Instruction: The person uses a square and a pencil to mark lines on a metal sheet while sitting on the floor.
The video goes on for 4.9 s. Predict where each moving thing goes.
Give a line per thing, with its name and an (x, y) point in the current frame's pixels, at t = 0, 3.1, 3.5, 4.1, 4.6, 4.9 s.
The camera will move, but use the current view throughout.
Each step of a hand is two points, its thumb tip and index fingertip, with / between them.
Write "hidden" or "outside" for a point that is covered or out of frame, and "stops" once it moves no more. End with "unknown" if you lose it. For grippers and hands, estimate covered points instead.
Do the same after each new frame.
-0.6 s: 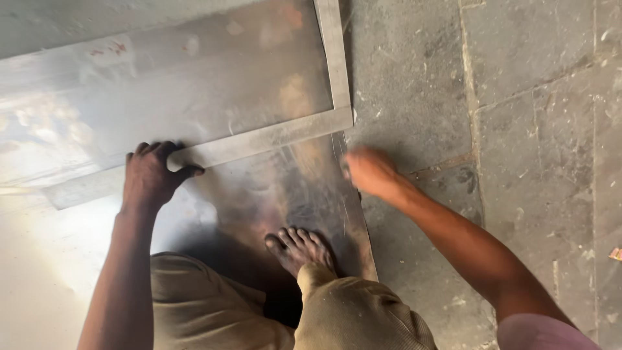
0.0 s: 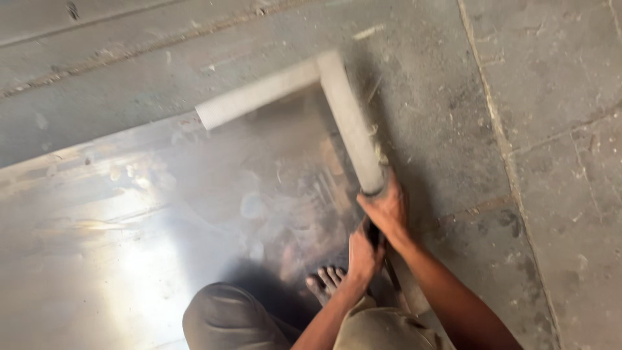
L-shaped steel square: (356, 136) (344, 158) (343, 148) (343, 142) (344, 156) (346, 160)
yellow pencil: hidden hidden (359, 79) (338, 81) (398, 282) (404, 288)
left hand: (383, 234)/(376, 217) (216, 128)/(201, 116) (274, 134)/(250, 99) (358, 192)/(346, 139) (356, 190)/(345, 136) (356, 220)/(342, 206)
right hand: (355, 193)/(378, 165) (308, 89)/(317, 93) (370, 84)/(372, 77) (340, 92)/(337, 70) (401, 282)/(399, 262) (405, 292)/(408, 289)

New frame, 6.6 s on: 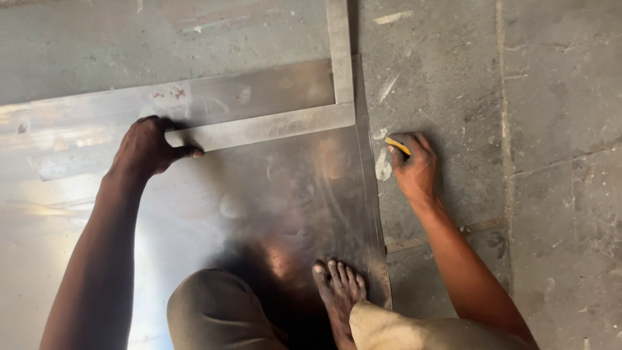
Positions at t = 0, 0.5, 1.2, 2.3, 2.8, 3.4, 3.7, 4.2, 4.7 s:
L-shaped steel square: (248, 131) (252, 127) (253, 124) (253, 123) (256, 122) (259, 201) (268, 204) (267, 206) (274, 209)
yellow pencil: (398, 146) (336, 150) (277, 143) (265, 146) (268, 164) (397, 223) (418, 243) (329, 245) (295, 232)
left hand: (201, 156)/(184, 130) (203, 156)/(184, 128) (204, 153)/(185, 125) (207, 153)/(186, 125) (208, 152)/(187, 126) (219, 227)/(199, 211) (223, 236)/(205, 216) (225, 235)/(210, 210) (227, 238)/(214, 214)
right hand: (391, 147)/(392, 136) (331, 154)/(332, 143) (270, 148)/(276, 133) (258, 150)/(264, 139) (263, 168)/(265, 161) (391, 224)/(397, 217) (413, 244)/(420, 238) (325, 248)/(324, 239) (294, 238)/(294, 226)

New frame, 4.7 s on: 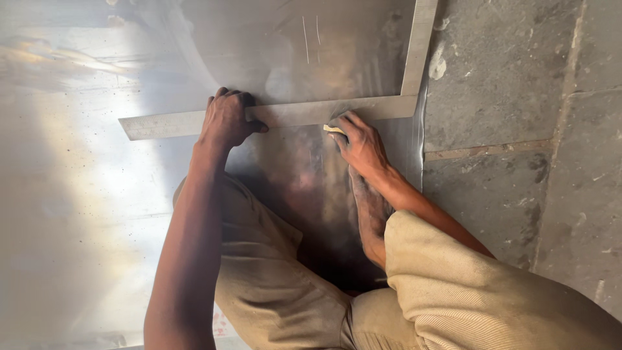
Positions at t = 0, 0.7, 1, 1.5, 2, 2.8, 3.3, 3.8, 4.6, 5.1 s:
L-shaped steel square: (311, 113) (309, 112) (311, 112) (310, 113) (315, 111) (303, 21) (308, 18) (303, 14) (304, 11) (306, 21)
yellow pencil: (334, 129) (331, 128) (329, 142) (323, 129) (323, 154) (340, 155) (318, 181) stops
left hand: (264, 130)/(254, 105) (266, 129)/(254, 106) (267, 130)/(255, 106) (268, 130)/(256, 110) (268, 129)/(256, 108) (323, 84)/(292, 80) (324, 58)/(293, 16) (318, 61)/(293, 11) (319, 60)/(302, 11) (320, 60)/(301, 10)
right hand: (332, 136)/(334, 123) (333, 137)/(334, 130) (328, 144)/(332, 135) (322, 134)/(324, 123) (323, 154)/(323, 146) (335, 163)/(338, 147) (318, 183)/(296, 164) (325, 187)/(303, 164) stops

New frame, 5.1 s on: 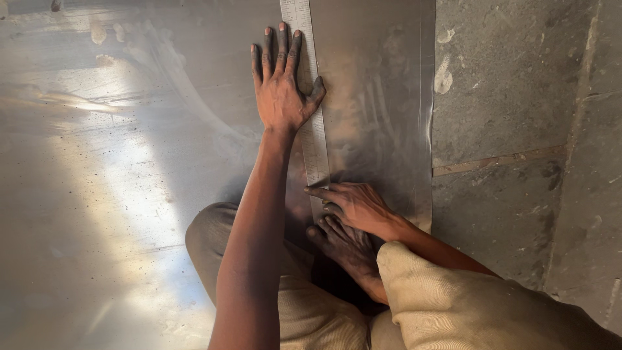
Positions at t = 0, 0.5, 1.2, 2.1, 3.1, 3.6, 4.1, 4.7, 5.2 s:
L-shaped steel square: (302, 41) (300, 35) (298, 34) (302, 33) (290, 35) (284, 35) stops
yellow pencil: (326, 205) (329, 194) outside (346, 161) (312, 211) (315, 210) (315, 209) (316, 208) (335, 7)
left hand: (319, 80)/(296, 30) (318, 80)/(295, 30) (319, 79)/(300, 32) (313, 70)/(301, 30) (308, 82)/(283, 32) (306, 79)/(277, 31) (311, 83)/(285, 31) stops
right hand: (328, 209)/(308, 188) (331, 199)/(320, 179) (332, 3)/outside (354, 170)/(347, 147) (314, 213)/(292, 194) (314, 212)/(297, 195) (313, 213)/(296, 195) (314, 213)/(298, 196) (334, 28)/(338, 12)

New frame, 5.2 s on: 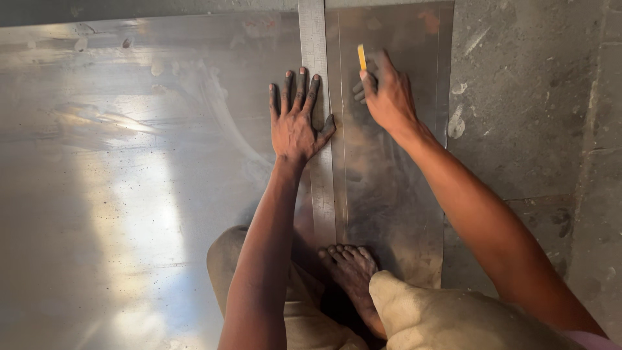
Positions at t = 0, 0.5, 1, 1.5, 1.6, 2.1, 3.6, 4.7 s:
L-shaped steel square: (315, 78) (316, 78) (316, 76) (314, 72) (305, 72) (278, 90) (295, 94) (330, 118)
yellow pencil: (362, 58) (330, 37) (348, 185) (354, 204) (377, 183) outside hidden outside
left hand: (334, 123)/(316, 75) (323, 112)/(316, 74) (324, 111)/(316, 74) (329, 111)/(311, 73) (320, 109)/(302, 68) (279, 178)/(244, 160) (284, 175)/(269, 193) (344, 160)/(329, 183)
right hand: (360, 75)/(364, 62) (323, 44)/(328, 11) (354, 202)/(349, 181) (366, 217)/(364, 195) (388, 195)/(390, 178) (429, 5)/outside (280, 8)/outside outside

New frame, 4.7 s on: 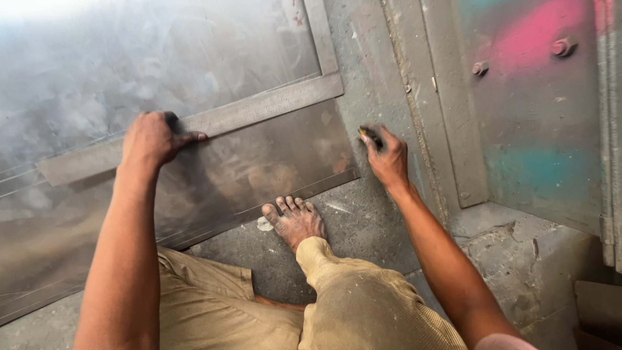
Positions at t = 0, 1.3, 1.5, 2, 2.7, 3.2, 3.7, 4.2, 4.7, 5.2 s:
yellow pencil: (364, 133) (332, 103) (341, 113) (343, 108) (343, 132) (347, 120) (334, 108) (332, 110) (334, 109) (332, 135)
right hand: (365, 132)/(364, 125) (336, 102)/(337, 100) (338, 123)/(340, 116) (336, 112)/(337, 103) (341, 136)/(339, 129) (342, 123)/(341, 114) (329, 111)/(328, 102) (335, 119)/(335, 119) (330, 112)/(330, 105) (335, 138)/(332, 128)

